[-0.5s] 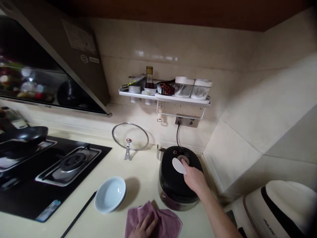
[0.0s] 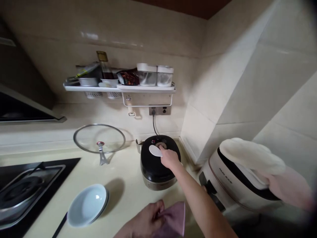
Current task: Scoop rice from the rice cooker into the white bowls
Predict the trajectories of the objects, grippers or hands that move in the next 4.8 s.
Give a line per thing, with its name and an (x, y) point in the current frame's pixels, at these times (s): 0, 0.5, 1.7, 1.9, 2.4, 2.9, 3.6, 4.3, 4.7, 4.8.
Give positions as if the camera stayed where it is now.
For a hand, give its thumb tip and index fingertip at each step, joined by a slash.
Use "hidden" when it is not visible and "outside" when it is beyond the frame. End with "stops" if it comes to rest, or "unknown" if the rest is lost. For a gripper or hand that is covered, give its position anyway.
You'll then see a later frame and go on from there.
purple cloth: (169, 221) (172, 211) (171, 203) stops
white bowl: (88, 204) (88, 204) (86, 206) (88, 204) (78, 213) (67, 217) (90, 204) stops
left hand: (166, 215)/(163, 213) outside/(167, 223) (82, 205)/(79, 210) (82, 203)/(77, 204) outside/(68, 217) (44, 233)/(46, 219) (77, 207)/(65, 207) (153, 187)/(155, 184) (145, 182)/(146, 187) (141, 175)/(147, 181)

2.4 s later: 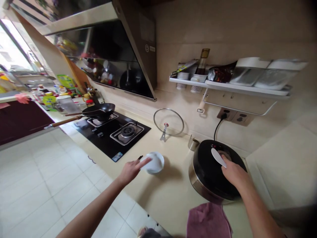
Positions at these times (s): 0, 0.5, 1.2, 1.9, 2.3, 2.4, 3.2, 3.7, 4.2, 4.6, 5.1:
white rice paddle: (220, 159) (219, 158) (219, 157) (219, 158) (219, 157) (221, 159) (217, 157) (213, 157) (160, 178) (163, 182) (156, 182)
left hand: (138, 166)/(147, 161) (138, 160)/(139, 153) (150, 158)/(143, 153) (209, 190)/(209, 188) (195, 178)/(193, 182) (190, 169)/(194, 177) (215, 165)/(213, 169) (213, 155)/(213, 171) (164, 177)/(165, 179) (169, 180)/(167, 183) (163, 181)/(161, 183)
right hand: (224, 165)/(222, 156) (224, 164)/(221, 156) (226, 164)/(222, 156) (227, 167)/(222, 156) (228, 166)/(222, 158) (229, 166)/(223, 159) (224, 165)/(225, 155) (217, 168)/(226, 155) (219, 163)/(223, 156) stops

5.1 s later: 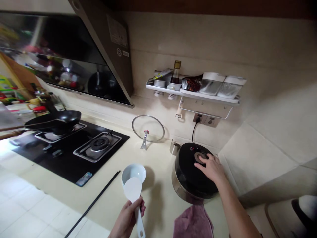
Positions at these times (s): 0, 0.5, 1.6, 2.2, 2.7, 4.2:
white rice paddle: (136, 201) (128, 205) (131, 204) (133, 201) (134, 196) (154, 194)
left hand: (144, 197)/(142, 200) (136, 201)/(135, 203) (138, 202)/(137, 202) (141, 199)/(140, 200) (142, 195)/(141, 197) (162, 192)/(160, 193)

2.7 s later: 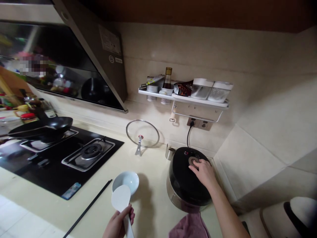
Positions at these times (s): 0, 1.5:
white rice paddle: (124, 208) (146, 205)
left hand: (133, 206)/(131, 209) (155, 201)/(153, 203)

